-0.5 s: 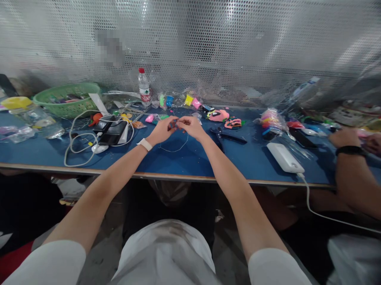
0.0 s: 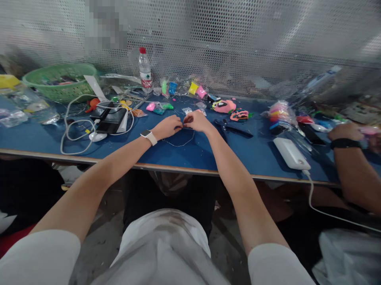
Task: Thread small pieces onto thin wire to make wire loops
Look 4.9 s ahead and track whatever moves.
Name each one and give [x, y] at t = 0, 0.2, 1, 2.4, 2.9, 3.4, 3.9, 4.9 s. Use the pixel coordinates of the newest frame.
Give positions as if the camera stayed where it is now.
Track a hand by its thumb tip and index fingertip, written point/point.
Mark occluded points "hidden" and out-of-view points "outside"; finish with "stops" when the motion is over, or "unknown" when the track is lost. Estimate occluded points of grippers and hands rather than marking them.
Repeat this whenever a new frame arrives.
thin silver wire: [177, 145] [176, 145] [179, 141] [186, 138] [187, 136] [170, 142] [184, 147] [174, 129]
left hand: [180, 129]/[182, 130] [175, 125]/[178, 127] [182, 136]/[182, 131] [185, 138]/[184, 130] [185, 136]/[184, 128] [182, 123]/[182, 125] [184, 123]/[186, 123] [170, 99]/[173, 100]
right hand: [184, 127]/[184, 124] [183, 127]/[183, 124] [179, 128]/[183, 122] [177, 108]/[177, 108] [174, 111]/[171, 111] [188, 97]/[184, 99] [190, 96]/[186, 96] [185, 101]/[185, 103]

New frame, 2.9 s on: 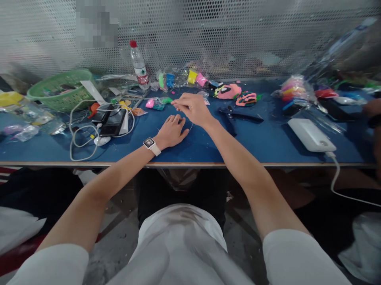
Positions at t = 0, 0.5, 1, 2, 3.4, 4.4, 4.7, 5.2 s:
thin silver wire: [190, 130] [173, 139] [188, 141] [175, 124] [175, 124] [171, 126] [181, 122] [184, 118]
left hand: [187, 130]/[186, 122] [183, 116]/[183, 119] [185, 116]/[188, 116] [167, 93]/[171, 93] [170, 90]/[175, 92] [162, 94]/[164, 93] [171, 100]/[173, 102] [171, 100]/[173, 106]
right hand: [172, 105]/[169, 105] [186, 88]/[182, 91] [187, 86]/[184, 87] [182, 92]/[183, 95] [176, 110]/[177, 107] [167, 106]/[171, 116] [184, 91]/[185, 102] [188, 88]/[187, 97]

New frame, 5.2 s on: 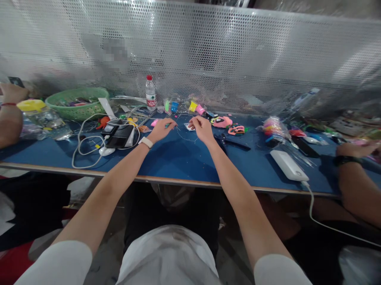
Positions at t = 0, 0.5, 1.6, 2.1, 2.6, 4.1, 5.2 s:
thin silver wire: [185, 139] [181, 131] [184, 127] [182, 129] [178, 140] [185, 138] [183, 135]
left hand: [176, 123]/[176, 128] [181, 121]/[183, 122] [181, 124]/[183, 119] [178, 119]/[184, 115] [184, 124]/[185, 124] [185, 123]/[185, 124] [182, 118]/[180, 124]
right hand: [192, 116]/[190, 122] [182, 120]/[181, 126] [185, 121]/[184, 123] [189, 118]/[188, 122] [185, 123]/[185, 127] [186, 120]/[186, 127] [183, 122]/[184, 127]

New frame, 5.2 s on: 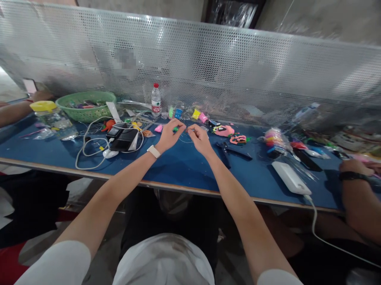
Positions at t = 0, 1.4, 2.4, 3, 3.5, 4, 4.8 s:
thin silver wire: [186, 142] [185, 137] [184, 145] [185, 149] [186, 155] [185, 154] [175, 153]
left hand: [186, 125]/[184, 130] [185, 130]/[190, 127] [183, 132]/[186, 134] [187, 136]/[184, 137] [189, 131]/[181, 137] [188, 132]/[183, 132] [183, 122]/[174, 135]
right hand: [186, 129]/[187, 134] [186, 134]/[189, 135] [187, 134]/[186, 138] [188, 133]/[186, 135] [188, 134]/[185, 137] [188, 130]/[187, 136] [179, 141]/[176, 143]

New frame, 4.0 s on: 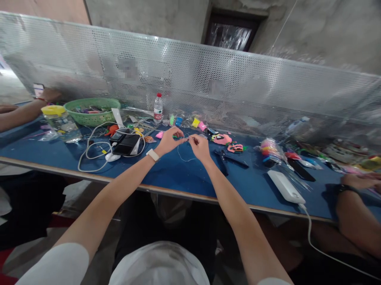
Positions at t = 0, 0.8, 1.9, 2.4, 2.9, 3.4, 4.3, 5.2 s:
thin silver wire: [185, 160] [175, 159] [184, 153] [184, 153] [183, 155] [183, 157] [186, 153] [186, 154]
left hand: [188, 139]/[183, 139] [184, 130]/[174, 141] [185, 138]/[185, 140] [182, 140]/[186, 137] [183, 142]/[184, 141] [185, 140]/[183, 143] [181, 139]/[184, 141] [188, 140]/[189, 141]
right hand: [188, 137]/[187, 143] [179, 147]/[176, 149] [187, 138]/[186, 144] [187, 140]/[185, 145] [187, 141]/[184, 144] [187, 141]/[184, 145] [189, 137]/[186, 137] [189, 141]/[184, 138]

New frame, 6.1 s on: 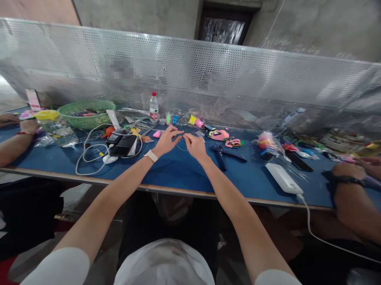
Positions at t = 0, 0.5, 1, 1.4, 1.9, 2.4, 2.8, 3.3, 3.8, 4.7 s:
left hand: [181, 136]/[184, 133] [180, 136]/[183, 135] [181, 137]/[183, 134] [179, 140]/[183, 134] [183, 140]/[182, 138] [184, 134]/[180, 138] [181, 129]/[173, 136] [183, 136]/[176, 139] [176, 132]/[174, 135] [184, 144]/[185, 144]
right hand: [185, 136]/[181, 137] [184, 136]/[182, 138] [185, 136]/[184, 139] [183, 137]/[181, 140] [185, 137]/[183, 139] [185, 136]/[182, 138] [181, 139]/[177, 140] [185, 133]/[182, 136] [193, 129]/[190, 133] [187, 133]/[185, 135]

